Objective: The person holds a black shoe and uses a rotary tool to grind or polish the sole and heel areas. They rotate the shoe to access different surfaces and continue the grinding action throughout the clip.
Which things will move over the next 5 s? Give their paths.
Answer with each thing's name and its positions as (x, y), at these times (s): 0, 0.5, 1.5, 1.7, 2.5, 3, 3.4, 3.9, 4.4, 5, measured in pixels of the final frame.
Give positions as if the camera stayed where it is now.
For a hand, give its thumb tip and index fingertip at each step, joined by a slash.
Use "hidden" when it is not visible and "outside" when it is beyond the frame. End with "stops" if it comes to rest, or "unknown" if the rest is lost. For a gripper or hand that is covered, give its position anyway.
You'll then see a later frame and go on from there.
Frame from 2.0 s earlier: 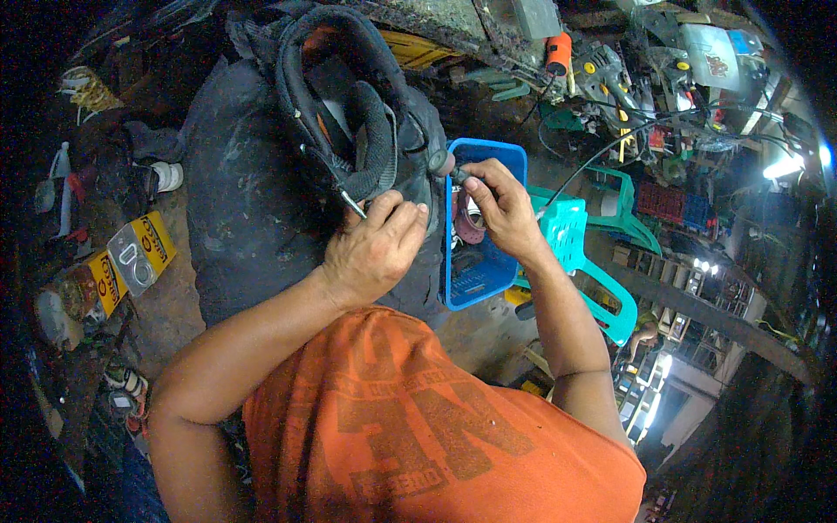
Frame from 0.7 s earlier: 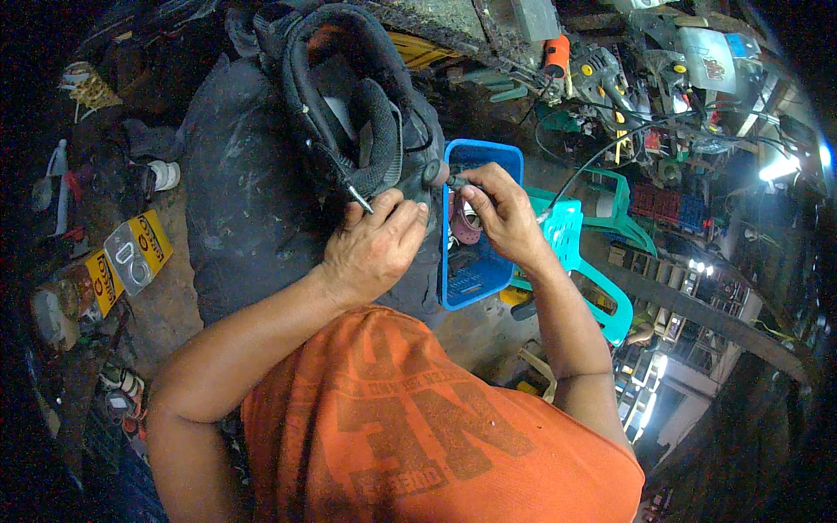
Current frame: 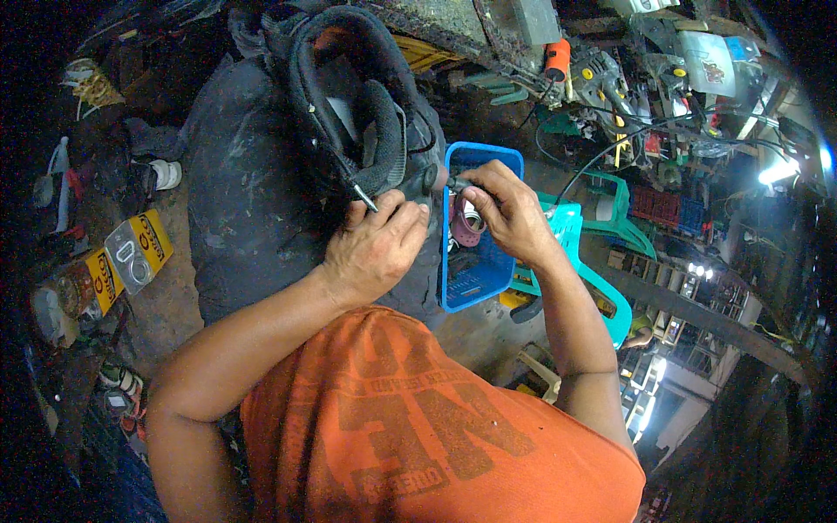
black leather boot: (370, 119) (371, 119) (371, 118) (371, 118) (362, 122) (359, 130) (344, 133) (373, 154) (407, 195) (351, 186)
rotary grinding tool: (460, 184) (462, 184) (461, 188) (463, 182) (457, 195) (464, 212) (477, 210) (545, 183) (519, 162) (558, 179)
right hand: (465, 192)/(464, 181) (465, 192)/(466, 180) (468, 195)/(468, 183) (469, 189)/(469, 178) (466, 199)/(464, 189) (472, 216)/(466, 207) (482, 215)/(476, 201) (543, 189)/(539, 172) (518, 173)/(513, 160) (556, 182)/(554, 171)

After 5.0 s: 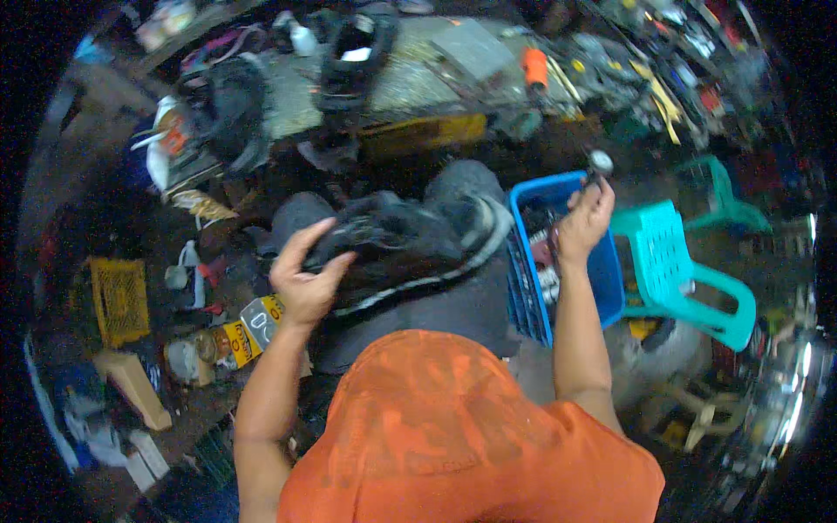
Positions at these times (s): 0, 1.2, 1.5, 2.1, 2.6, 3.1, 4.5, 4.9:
black leather boot: (399, 246) (431, 254) (434, 255) (413, 262) (234, 312) (252, 295) stops
black leather boot: (233, 111) (233, 111) (233, 111) (233, 111) (233, 111) (233, 111) (422, 244) (403, 248)
rotary grinding tool: (594, 180) (596, 208) (601, 225) (618, 206) (617, 184) (611, 215) (586, 214) (545, 245)
left hand: (346, 256)/(327, 223) (327, 165)/(335, 180) (355, 180)/(357, 193) (376, 294)/(363, 257) (235, 332)/(222, 335) (232, 317)/(218, 315) (369, 322)/(346, 297) (305, 188)/(344, 193)
right hand: (589, 184)/(589, 175) (594, 212)/(597, 203) (601, 227)/(603, 218) (618, 213)/(622, 205) (614, 190)/(619, 181) (606, 221)/(608, 213) (585, 218)/(589, 207) (506, 242)/(507, 240)

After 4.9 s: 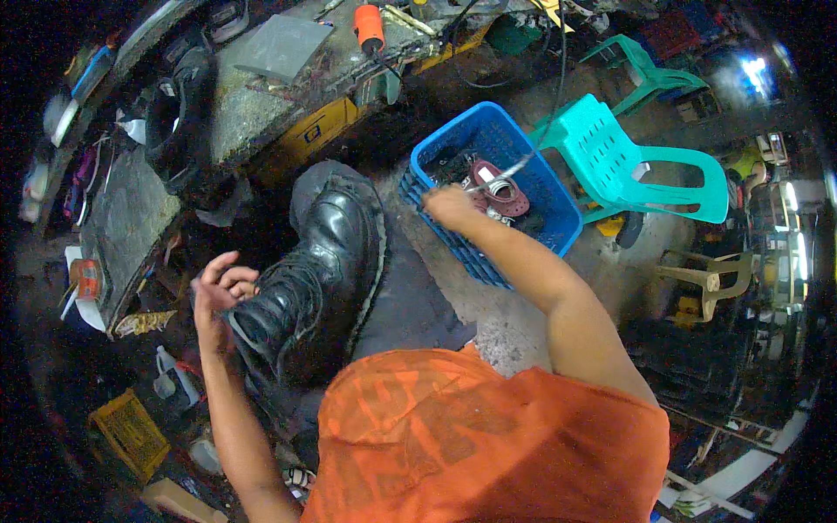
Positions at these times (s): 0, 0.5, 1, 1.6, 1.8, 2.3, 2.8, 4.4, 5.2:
black leather boot: (314, 277) (331, 261) (332, 260) (352, 234) (365, 262) (383, 257) (374, 247) (398, 225) (398, 249)
rotary grinding tool: (471, 194) (403, 158) hidden hidden hidden hidden hidden hidden hidden
left hand: (197, 275)/(236, 254) (322, 249)/(309, 216) (326, 239)/(304, 188) (341, 188)/(310, 170) (346, 201)/(312, 181) (352, 189)/(307, 173) (346, 187)/(303, 174) (367, 167)/(317, 151) (375, 188)/(320, 159)
right hand: (428, 208)/(430, 206) (377, 186)/(376, 181) (417, 212)/(419, 193) (343, 212)/(358, 168) (380, 202)/(392, 146) (363, 193)/(358, 162) (340, 182)/(353, 171) (377, 162)/(390, 155) (369, 183)/(408, 174)

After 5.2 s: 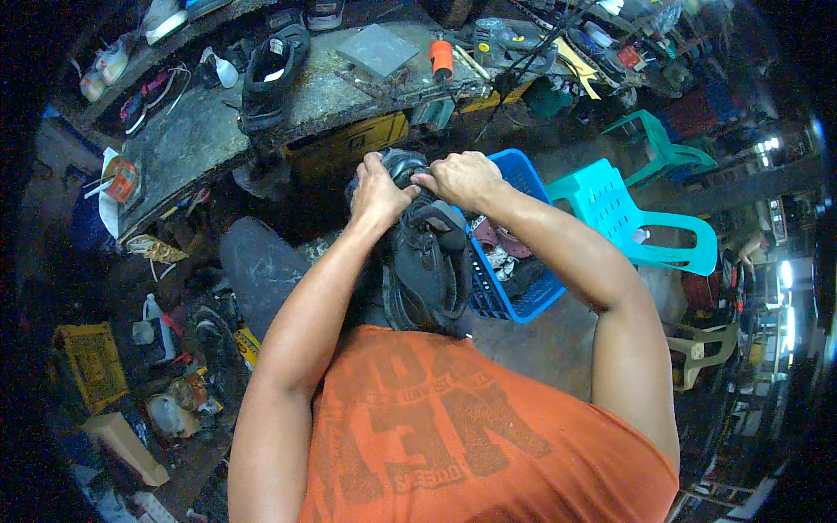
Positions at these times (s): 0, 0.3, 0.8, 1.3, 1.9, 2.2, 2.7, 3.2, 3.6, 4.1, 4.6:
black leather boot: (421, 248) (423, 254) (441, 243) (421, 243) (420, 246) (419, 243) (416, 253) (408, 247) (378, 257) (387, 242) (429, 217)
small cobbler's knife: (429, 170) (432, 185) (480, 184) (437, 186) (429, 191) (421, 181) (441, 234) (436, 201) (440, 236) (463, 234) (497, 209)
left hand: (416, 190)/(375, 155) (419, 203)/(372, 155) (421, 207)/(388, 146) (401, 203)/(375, 154) (392, 213)/(405, 185) (400, 208)/(368, 169) (396, 225)/(389, 206) (388, 218)/(391, 174) (370, 209)/(367, 197) (372, 233)/(367, 206) (369, 168)/(393, 138)
right hand: (415, 181)/(446, 185) (424, 197)/(455, 196) (460, 203)/(496, 194) (430, 204)/(461, 192) (413, 222)/(428, 183) (398, 209)/(415, 183) (432, 230)/(414, 210) (412, 207)/(408, 176) (409, 236)/(422, 205) (422, 243)/(430, 220) (448, 220)/(456, 185)

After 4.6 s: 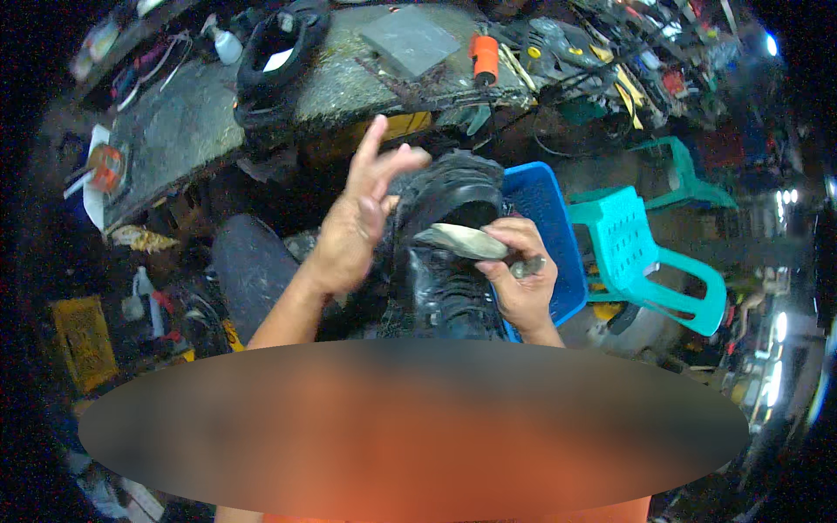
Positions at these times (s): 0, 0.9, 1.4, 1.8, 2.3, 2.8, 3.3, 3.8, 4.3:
black leather boot: (447, 261) (491, 269) (415, 249) (365, 246) (351, 263) (346, 234) (349, 242) (338, 245) (374, 253)
small cobbler's knife: (526, 267) (522, 266) (484, 252) (524, 113) hidden hidden hidden hidden hidden
left hand: (385, 214)/(417, 161) (477, 297)/(442, 189) (408, 245)/(376, 170) (352, 211)/(351, 211) (340, 237)/(314, 200) (351, 230)/(310, 157) (353, 242)/(305, 167) (348, 243)/(292, 181) (376, 247)/(317, 163)
right hand: (468, 267)/(484, 231) (539, 253)/(533, 210) (440, 251)/(451, 220) (499, 57)/(516, 56) (504, 49)/(521, 37) (487, 187)/(484, 178) (498, 156)/(499, 148) (449, 173)/(454, 168) (439, 243)/(442, 242)

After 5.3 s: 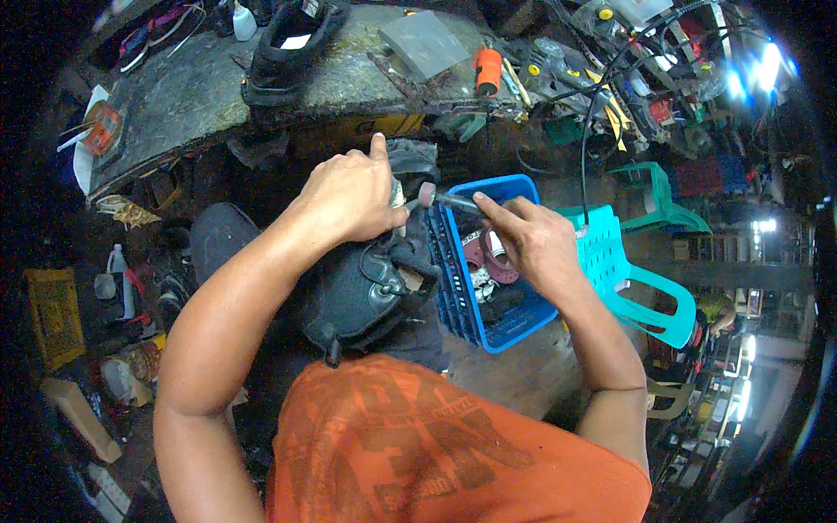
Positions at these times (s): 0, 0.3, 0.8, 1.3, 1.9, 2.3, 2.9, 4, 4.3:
black leather boot: (373, 261) (367, 266) (362, 264) (360, 267) (359, 263) (355, 261) (363, 267) (380, 265) (383, 265)
rotary grinding tool: (458, 203) (442, 202) (436, 207) (437, 204) (427, 212) (428, 212) (444, 202) (450, 202) (451, 204)
left hand: (395, 214)/(368, 137) (390, 221)/(362, 139) (391, 222)/(361, 140) (390, 220)/(354, 141) (388, 212)/(348, 139) (387, 216)/(349, 140) (393, 220)/(358, 141) (414, 207)/(380, 132) (417, 211)/(390, 133)
right hand: (495, 239)/(477, 198) (485, 235)/(462, 197) (475, 242)/(456, 199) (476, 236)/(454, 201) (464, 239)/(446, 208) (464, 236)/(446, 208) (478, 232)/(463, 200) (478, 238)/(466, 203) (484, 238)/(471, 204)

